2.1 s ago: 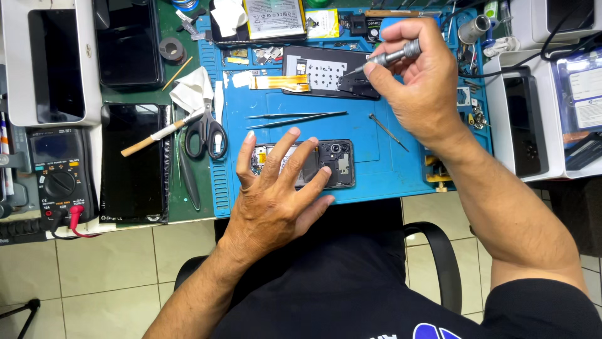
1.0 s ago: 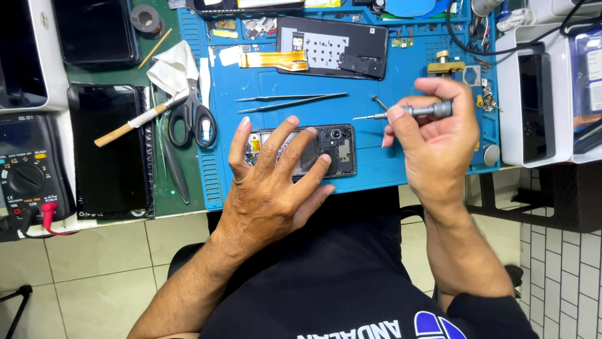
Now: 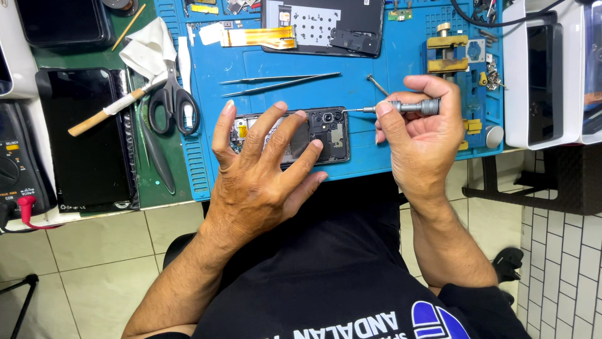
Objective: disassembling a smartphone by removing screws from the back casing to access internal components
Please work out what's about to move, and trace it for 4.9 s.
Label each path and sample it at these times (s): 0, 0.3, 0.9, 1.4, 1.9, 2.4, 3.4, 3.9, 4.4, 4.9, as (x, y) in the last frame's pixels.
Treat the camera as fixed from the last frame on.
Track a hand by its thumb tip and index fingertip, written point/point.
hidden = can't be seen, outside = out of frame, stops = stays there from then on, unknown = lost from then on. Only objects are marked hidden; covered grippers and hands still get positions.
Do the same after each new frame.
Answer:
silver precision screwdriver: (398, 107) (397, 110) (395, 112) (379, 104) (367, 99) (365, 100) (362, 101) (361, 103) (359, 105) (364, 99)
left hand: (325, 166)/(315, 147) (325, 168)/(315, 146) (325, 169)/(315, 148) (325, 170)/(315, 149) (325, 170)/(315, 151) (325, 169)/(316, 152) (358, 185)/(339, 143) (359, 180)/(339, 144) stops
right hand: (383, 100)/(409, 84) (380, 103)/(409, 85) (372, 112)/(404, 82) (356, 105)/(375, 77) (342, 108)/(356, 80) (345, 98)/(364, 80) (355, 115)/(332, 60) (341, 100)/(354, 70) (359, 114)/(327, 64) (338, 109)/(360, 85)

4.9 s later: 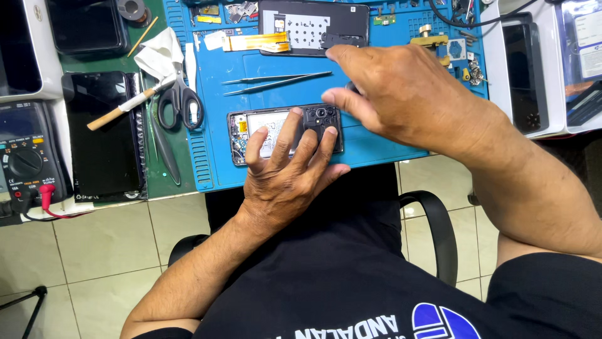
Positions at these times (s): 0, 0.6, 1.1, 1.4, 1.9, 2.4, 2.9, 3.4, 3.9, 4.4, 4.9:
silver precision screwdriver: (351, 89) (345, 93) (369, 44) (358, 54) (359, 52) (353, 98) (353, 101) (352, 100) (352, 102) (350, 102) (347, 100)
right hand: (328, 99)/(347, 76) (336, 113)/(312, 54) (350, 47)/(369, 10) (344, 55)/(359, 26) (344, 50)/(359, 24) (336, 92)/(352, 69) (337, 95)/(352, 75) (338, 97)/(351, 75) (339, 101)/(352, 75) (334, 102)/(347, 72) (332, 102)/(342, 74)

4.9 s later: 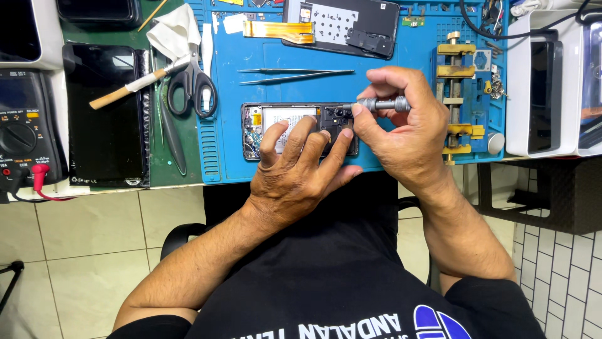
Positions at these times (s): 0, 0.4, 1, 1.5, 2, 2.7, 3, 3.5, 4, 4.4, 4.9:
silver precision screwdriver: (373, 104) (365, 96) (342, 94) hidden hidden (339, 100) (338, 99) (337, 97) (337, 97) (337, 97) hidden
right hand: (356, 103)/(372, 75) (347, 98)/(350, 71) (324, 102)/(320, 66) (321, 89)/(360, 97) (327, 93)/(350, 93) (344, 106)/(312, 75) (336, 103)/(318, 81) (342, 102)/(305, 70) (320, 102)/(341, 84) (329, 109)/(317, 76) (320, 98)/(340, 89)

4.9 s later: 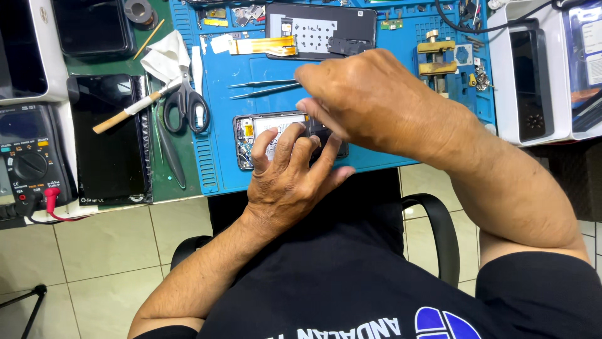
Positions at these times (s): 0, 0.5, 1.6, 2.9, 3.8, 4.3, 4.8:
silver precision screwdriver: hidden hidden (380, 58) (376, 108) (359, 129) (358, 130) hidden
left hand: (352, 166)/(337, 133) (351, 165)/(334, 136) (353, 164)/(334, 135) (352, 166)/(336, 135) (352, 168)/(336, 142) (351, 169)/(336, 143) (353, 163)/(332, 146)
right hand: (304, 104)/(322, 94) (310, 110)/(326, 101) (358, 56)/(371, 47) (361, 109)/(371, 98) (346, 133)/(352, 120) (346, 133)/(353, 123) (312, 125)/(339, 129)

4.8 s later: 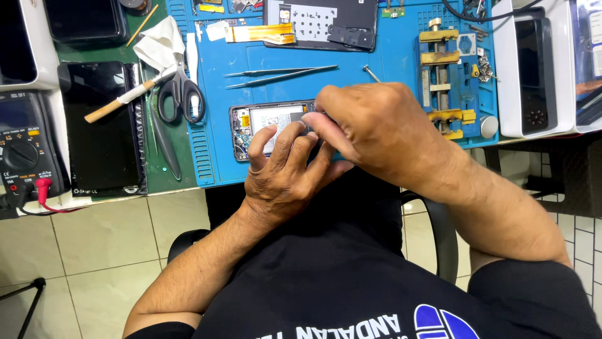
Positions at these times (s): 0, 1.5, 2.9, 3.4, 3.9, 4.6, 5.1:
silver precision screwdriver: hidden hidden hidden (353, 69) (360, 32) (386, 106) (377, 119)
right hand: (310, 117)/(337, 121) (322, 122)/(286, 98) (309, 123)/(300, 103) (336, 76)/(330, 33) (343, 32)/(352, 21) (369, 100)/(379, 97) (362, 113)/(372, 110)

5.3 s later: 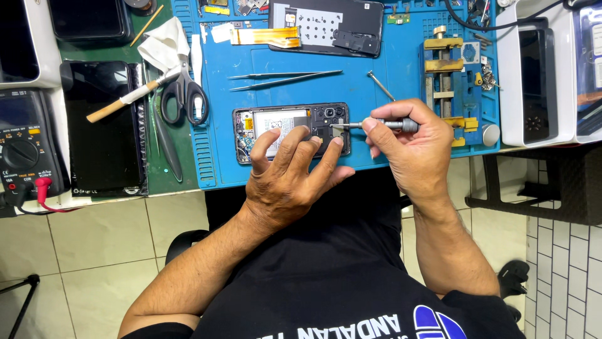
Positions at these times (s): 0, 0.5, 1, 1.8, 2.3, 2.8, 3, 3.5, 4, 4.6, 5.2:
silver precision screwdriver: (380, 125) (379, 127) (378, 129) hidden hidden hidden hidden hidden hidden hidden (368, 45)
right hand: (364, 120)/(374, 116) (364, 124)/(376, 118) (362, 126)/(370, 121) (333, 130)/(306, 89) (343, 129)/(308, 95) (337, 126)/(313, 97) (335, 129)/(308, 80) (322, 120)/(350, 110) (331, 137)/(314, 90) (328, 127)/(319, 98) (355, 40)/(363, 32)

